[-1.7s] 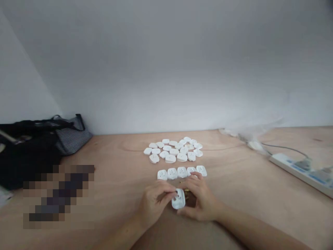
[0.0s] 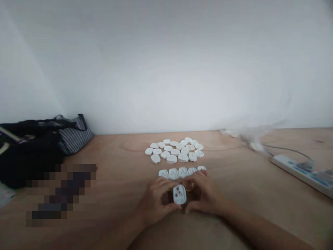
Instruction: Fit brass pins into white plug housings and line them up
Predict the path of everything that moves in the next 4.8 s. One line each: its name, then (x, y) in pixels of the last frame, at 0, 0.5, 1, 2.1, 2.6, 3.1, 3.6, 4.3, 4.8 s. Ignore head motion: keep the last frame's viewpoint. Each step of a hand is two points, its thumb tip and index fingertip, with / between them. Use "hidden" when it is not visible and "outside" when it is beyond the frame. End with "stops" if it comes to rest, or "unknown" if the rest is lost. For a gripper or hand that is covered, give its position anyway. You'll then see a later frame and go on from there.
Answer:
white plug housing: (180, 194) (177, 196) (176, 194) (176, 195) (176, 193) (157, 177) (153, 177) stops
white plug housing: (163, 174) (163, 174) (163, 174) (163, 174) (163, 174) (163, 174) (163, 174) (166, 174) (180, 198)
brass pin: hidden (190, 193) (186, 190) (179, 196) (180, 194) hidden hidden hidden hidden
left hand: (182, 209)/(181, 188) (179, 209)/(178, 189) (178, 206)/(178, 189) (181, 207)/(178, 189) (179, 205)/(177, 186) (158, 187)/(160, 172) (155, 184)/(155, 164) (167, 182)/(171, 161) (180, 212)/(180, 183)
right hand: (184, 213)/(185, 186) (193, 192)/(195, 193) (187, 189)/(182, 190) (179, 196)/(181, 198) (180, 205)/(177, 189) (180, 199)/(178, 192) (182, 197)/(179, 194) (184, 197)/(181, 191) (179, 219)/(174, 189)

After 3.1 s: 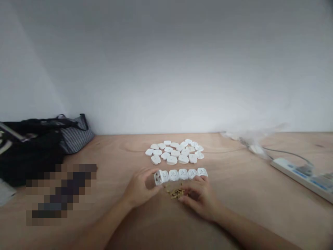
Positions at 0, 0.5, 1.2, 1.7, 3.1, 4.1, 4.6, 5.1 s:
white plug housing: (164, 176) (164, 176) (167, 174) (181, 198) (183, 195) (185, 191) (186, 189) (185, 193)
left hand: (159, 187)/(161, 172) (155, 184)/(156, 165) (168, 183)/(173, 162) (181, 212)/(181, 184) (175, 191)/(180, 191) (169, 188)/(176, 185) (168, 191)/(172, 192) (167, 188)/(172, 189)
right hand: (180, 199)/(178, 192) (183, 198)/(180, 194) (184, 198)/(182, 192) (180, 220)/(175, 190) (183, 210)/(181, 191) (185, 206)/(184, 187) (185, 202)/(185, 185) (185, 206)/(184, 189)

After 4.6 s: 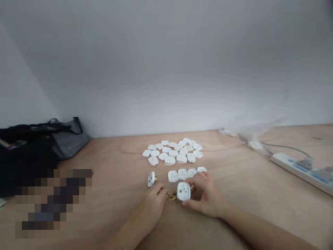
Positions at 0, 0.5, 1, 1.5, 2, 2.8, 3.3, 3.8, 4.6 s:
white plug housing: (184, 191) (182, 194) (180, 201) (180, 202) (179, 201) (171, 197) (173, 199) (173, 200) (177, 200)
brass pin: (181, 191) (179, 195) (177, 201) hidden hidden hidden hidden hidden hidden
brass pin: (169, 195) (169, 191) (176, 192) (177, 195) (177, 195) hidden hidden hidden hidden
brass pin: hidden hidden hidden hidden hidden (184, 192) (185, 191) (178, 198) (179, 200)
left hand: (165, 194)/(170, 195) (164, 191)/(169, 191) (171, 195)/(177, 196) (174, 197)/(179, 198) (179, 219)/(176, 186) (168, 207)/(174, 189) (169, 210)/(174, 186) (170, 210)/(174, 186) (176, 210)/(176, 186)
right hand: (184, 204)/(183, 186) (183, 209)/(182, 191) (181, 218)/(178, 195) (180, 220)/(177, 196) (180, 223)/(175, 194) (186, 195)/(187, 198) (190, 189)/(186, 191) (186, 201)/(178, 204) (182, 212)/(179, 189)

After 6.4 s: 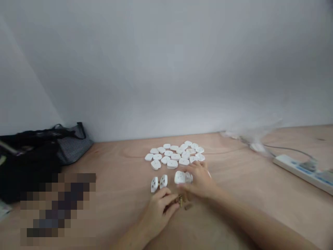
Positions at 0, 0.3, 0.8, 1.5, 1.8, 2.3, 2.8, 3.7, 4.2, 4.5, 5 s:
white plug housing: (180, 178) (189, 200) (187, 199) (185, 203) (185, 202) (185, 203) (185, 203) (185, 207) (186, 201) stops
brass pin: hidden (178, 200) (173, 195) (177, 199) (176, 200) (176, 200) (181, 204) (181, 207) (183, 201) stops
left hand: (177, 203)/(182, 199) (176, 201)/(179, 205) (170, 194)/(171, 198) (176, 200)/(180, 200) (175, 201)/(181, 199) (173, 200)/(182, 198) (179, 205)/(182, 205) (179, 202)/(180, 193) (175, 200)/(179, 200) (173, 203)/(178, 200) (171, 199)/(174, 205)
right hand: (179, 187)/(180, 175) (188, 211)/(187, 193) (186, 213)/(186, 194) (184, 218)/(182, 197) (184, 218)/(183, 197) (185, 218)/(183, 197) (183, 220)/(182, 198) (183, 221)/(182, 197) (187, 215)/(185, 194) stops

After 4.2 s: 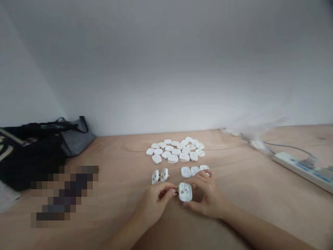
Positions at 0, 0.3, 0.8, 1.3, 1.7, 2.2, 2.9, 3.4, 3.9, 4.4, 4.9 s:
white plug housing: (185, 192) (186, 190) (186, 191) (184, 194) (183, 198) (183, 196) (178, 194) (179, 195) (179, 195) (179, 196) (182, 199)
brass pin: hidden hidden hidden hidden hidden hidden (188, 192) (187, 184) (183, 196) (181, 196) (184, 198)
left hand: (174, 191)/(178, 191) (172, 194)/(177, 191) (171, 190)/(174, 196) (174, 189)/(179, 190) (176, 192)/(182, 192) (181, 198)/(181, 183) (179, 206)/(177, 184) (180, 208)/(179, 186) (182, 209)/(181, 187) (183, 207)/(180, 189) (184, 216)/(182, 188)
right hand: (185, 205)/(184, 186) (187, 201)/(186, 184) (186, 203)/(185, 186) (185, 208)/(182, 188) (183, 212)/(180, 189) (183, 212)/(181, 188) (187, 193)/(192, 192) (193, 184)/(189, 186) (191, 197)/(185, 200) (185, 207)/(178, 200) (183, 215)/(178, 190)

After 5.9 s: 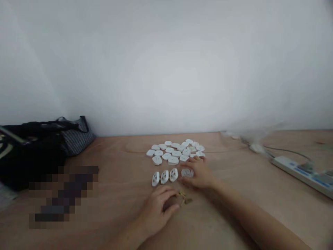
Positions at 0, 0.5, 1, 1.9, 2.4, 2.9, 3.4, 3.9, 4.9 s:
white plug housing: (186, 173) (188, 175) (187, 195) (185, 203) (184, 200) (187, 195) (185, 199) (184, 204) (184, 201)
brass pin: hidden (178, 195) (178, 193) (181, 203) (181, 201) (184, 196) hidden hidden hidden
brass pin: hidden hidden hidden hidden hidden (177, 199) (180, 192) (182, 197) (182, 195)
left hand: (177, 206)/(181, 195) (175, 195)/(179, 197) (173, 193)/(176, 196) (182, 203)/(181, 191) (177, 194)/(181, 189) (175, 198)/(178, 201) (176, 194)/(179, 193) (181, 197)/(184, 197) (185, 222)/(184, 190)
right hand: (182, 180)/(180, 167) (187, 186)/(188, 173) (187, 207)/(185, 189) (183, 216)/(181, 195) (185, 214)/(181, 191) (187, 208)/(185, 189) (186, 214)/(182, 193) (184, 220)/(180, 197) (185, 216)/(184, 190)

